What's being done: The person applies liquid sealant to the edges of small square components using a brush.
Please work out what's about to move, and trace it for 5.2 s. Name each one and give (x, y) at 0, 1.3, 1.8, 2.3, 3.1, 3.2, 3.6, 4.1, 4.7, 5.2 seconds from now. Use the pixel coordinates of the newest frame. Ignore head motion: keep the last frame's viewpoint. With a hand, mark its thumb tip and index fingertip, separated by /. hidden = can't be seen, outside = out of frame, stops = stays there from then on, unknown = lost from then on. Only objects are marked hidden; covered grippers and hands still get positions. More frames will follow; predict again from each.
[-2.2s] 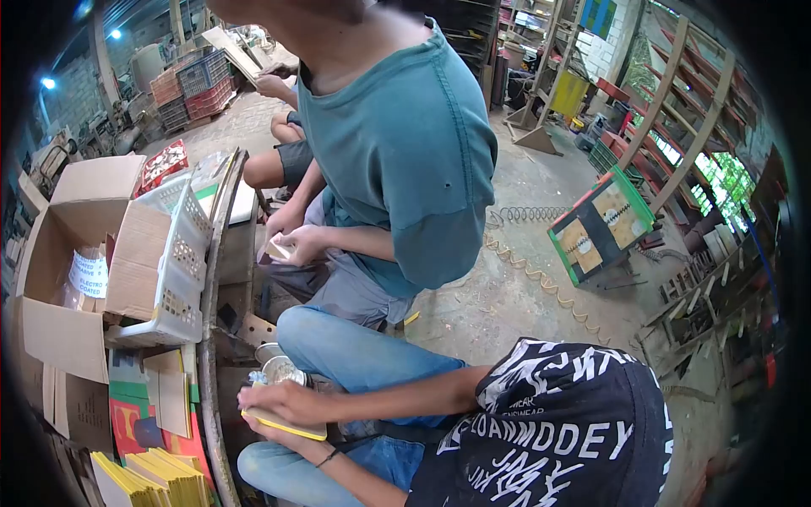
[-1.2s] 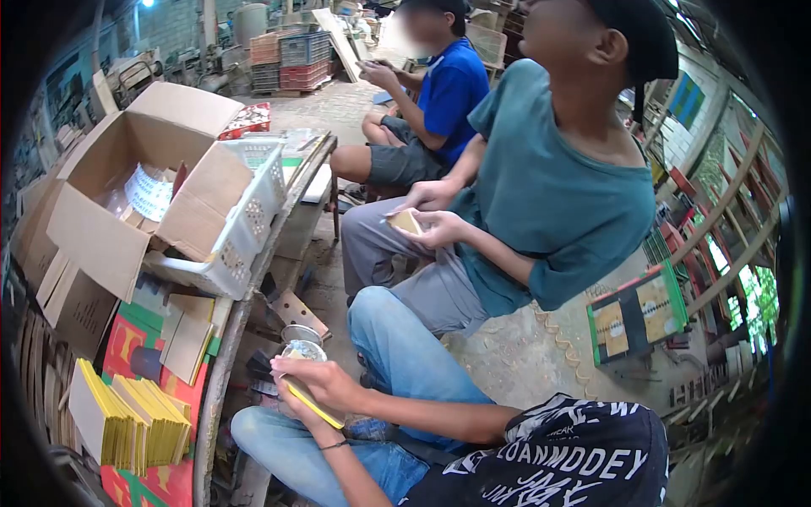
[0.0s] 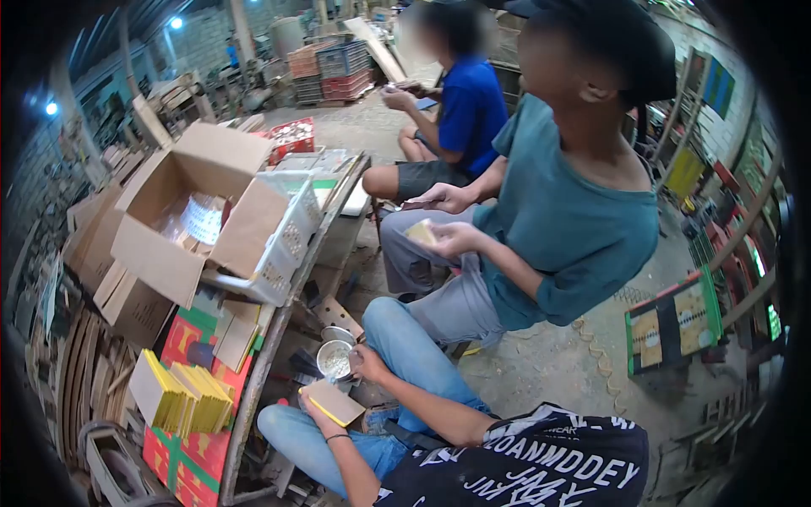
yellow-edged square board: (332, 403) (334, 393) (336, 392) (334, 393) (274, 390) (256, 395) (260, 429) (265, 441) (273, 452) (272, 446)
small blue-white rag: (324, 382) hidden hidden hidden (239, 371) (223, 388) (226, 429) (230, 434) (237, 444) (245, 426)
left hand: (300, 391)/(316, 383) (299, 388)/(317, 377) (300, 385)/(319, 374) (300, 383)/(319, 373) (280, 385)/(250, 370) (281, 397)/(236, 383) (274, 431)/(240, 426) (248, 446)/(232, 438) (235, 455)/(237, 456) (247, 442)/(246, 435)
right hand: (352, 368)/(351, 352) (334, 369)/(342, 371) (333, 372)/(335, 372) (333, 376)/(337, 372) (335, 376)/(338, 378) (333, 377)/(332, 376) (334, 381)/(332, 382) (331, 387)/(333, 390) (333, 392)/(336, 395) (336, 390)/(338, 394)

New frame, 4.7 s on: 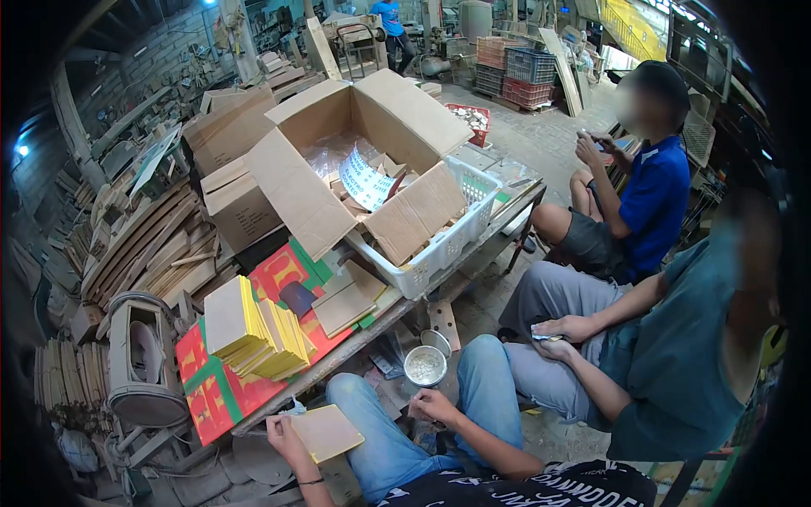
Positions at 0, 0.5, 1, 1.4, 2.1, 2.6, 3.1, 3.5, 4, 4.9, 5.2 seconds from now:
yellow-edged square board: (326, 432) (330, 430) (339, 425) (342, 425) (344, 425) (346, 424) (346, 424) (346, 423) (347, 422) (345, 423) (339, 425)
small blue-white rag: (294, 408) (314, 399) hidden hidden (324, 391) (325, 390) (327, 390) (328, 389) hidden hidden hidden
left hand: (285, 417)/(287, 419) (307, 414)/(309, 407) (317, 402)/(321, 400) (323, 399)/(325, 400) (326, 403)/(329, 400) (330, 402)/(333, 398) (331, 399)/(333, 395) (324, 398)/(325, 395) (325, 397)/(325, 395) (320, 395)/(327, 395) (317, 392)/(336, 389)
right hand: (412, 401)/(412, 404) (415, 400)/(413, 404) (409, 408)/(411, 406) (411, 408)/(407, 400) (415, 406)/(406, 395) (415, 403)/(410, 393) (419, 403)/(412, 387) (420, 402)/(411, 385) (418, 405)/(411, 390) (407, 404)/(397, 386) (344, 422)/(330, 404)

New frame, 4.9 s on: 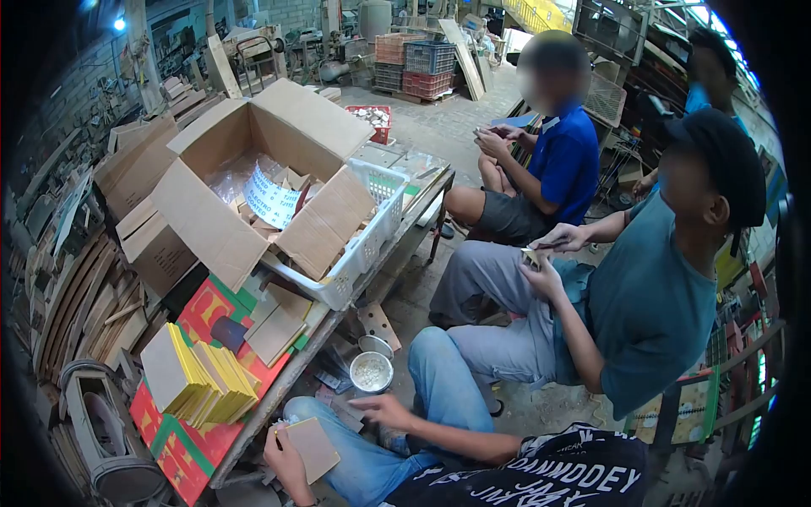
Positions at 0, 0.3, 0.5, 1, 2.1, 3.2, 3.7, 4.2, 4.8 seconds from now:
yellow-edged square board: (310, 450) (306, 454) (308, 453) (315, 445) (321, 432) (316, 436) (314, 436) (313, 441) (321, 460)
small blue-white rag: hidden hidden (283, 415) hidden hidden (273, 407) (273, 403) (276, 409) (282, 432)
left hand: (277, 428)/(284, 426) (273, 426)/(291, 419) (270, 425)/(287, 411) (279, 417)/(286, 397) (289, 409)/(281, 392) (282, 414)/(279, 397) (284, 411)/(281, 395) (301, 420)/(286, 401) (305, 453)/(295, 439)
right hand: (365, 414)/(349, 400) (309, 450)/(289, 436) (306, 448)/(287, 433) (311, 436)/(292, 417) (321, 429)/(307, 414) (317, 432)/(301, 418) (316, 432)/(302, 420) (316, 435)/(302, 423) (314, 441)/(296, 428)

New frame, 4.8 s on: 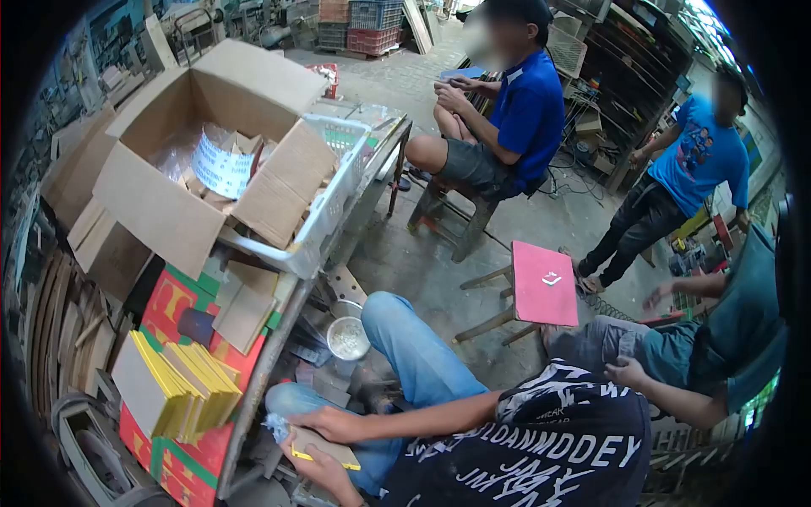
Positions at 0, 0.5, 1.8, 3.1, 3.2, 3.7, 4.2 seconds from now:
yellow-edged square board: (324, 449) (318, 460) (304, 447) (292, 448) stops
small blue-white rag: (276, 427) (281, 445) (278, 418) (272, 419) stops
left hand: (306, 446)/(292, 432) (316, 490)/(293, 474) (284, 439)/(279, 423) (271, 439)/(270, 428) stops
right hand: (311, 429)/(289, 419) (321, 457)/(297, 453) (313, 430)/(293, 422) (347, 347)/(344, 335) (344, 353)/(338, 342) (349, 354)/(344, 350) (352, 358)/(347, 354)

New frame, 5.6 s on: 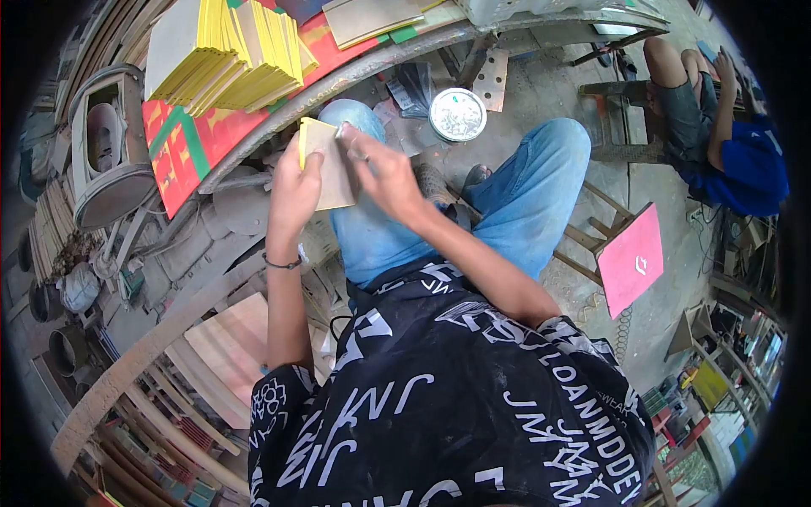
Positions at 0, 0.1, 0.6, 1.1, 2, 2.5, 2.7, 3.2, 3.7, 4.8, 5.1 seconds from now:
small blue-white rag: (346, 134) (347, 149) (349, 150) (348, 148) (340, 144) (333, 138) (322, 123) (326, 149) (334, 163) (345, 128) (325, 145)
left hand: (316, 151)/(321, 133) (320, 149)/(324, 131) (324, 142)/(328, 126) (329, 147)/(332, 128) (333, 156)/(334, 123) (331, 161)/(331, 125) (327, 159)/(326, 126) (321, 170)/(319, 135) (319, 171)/(320, 140) (323, 173)/(319, 143) (312, 175)/(305, 146)
right hand: (362, 156)/(353, 131) (357, 170)/(344, 139) (357, 167)/(347, 133) (356, 169)/(346, 138) (352, 168)/(341, 140) (348, 167)/(333, 140) (338, 153)/(326, 124) (339, 172)/(325, 145) (351, 177)/(337, 146) (363, 160)/(349, 134) (344, 169)/(324, 142)

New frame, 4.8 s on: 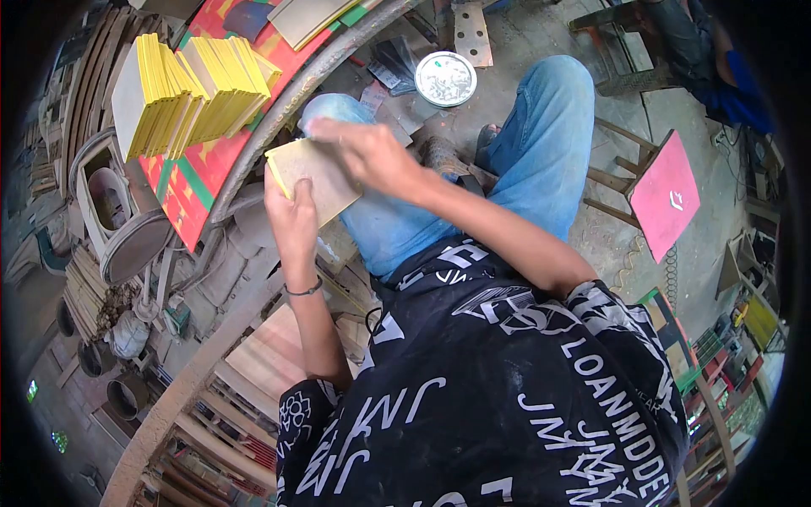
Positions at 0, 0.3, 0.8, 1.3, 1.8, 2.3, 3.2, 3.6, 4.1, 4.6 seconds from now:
yellow-edged square board: (313, 180) (306, 177) (307, 181) (305, 177) (306, 177) (311, 182) (313, 190) (311, 193) (308, 195) (319, 228)
small blue-white rag: (313, 127) (299, 150) (302, 142) (317, 160) (310, 149) (305, 129) (321, 130) (309, 125) (285, 151) hidden
left hand: (305, 177)/(293, 149) (296, 181)/(283, 156) (300, 181)/(286, 157) (297, 180)/(286, 156) (297, 179)/(283, 155) (305, 182)/(292, 157) (302, 195)/(285, 173) (299, 196)/(282, 171) (304, 202)/(289, 184) (295, 260)/(298, 255)
right hand: (342, 153)/(318, 132) (325, 167)/(295, 147) (332, 162)/(303, 139) (317, 189)/(308, 144) (334, 179)/(305, 151) (341, 165)/(313, 131) (349, 153)/(323, 127) (351, 166)/(315, 134) (337, 176)/(303, 155) (425, 150)/(414, 133)

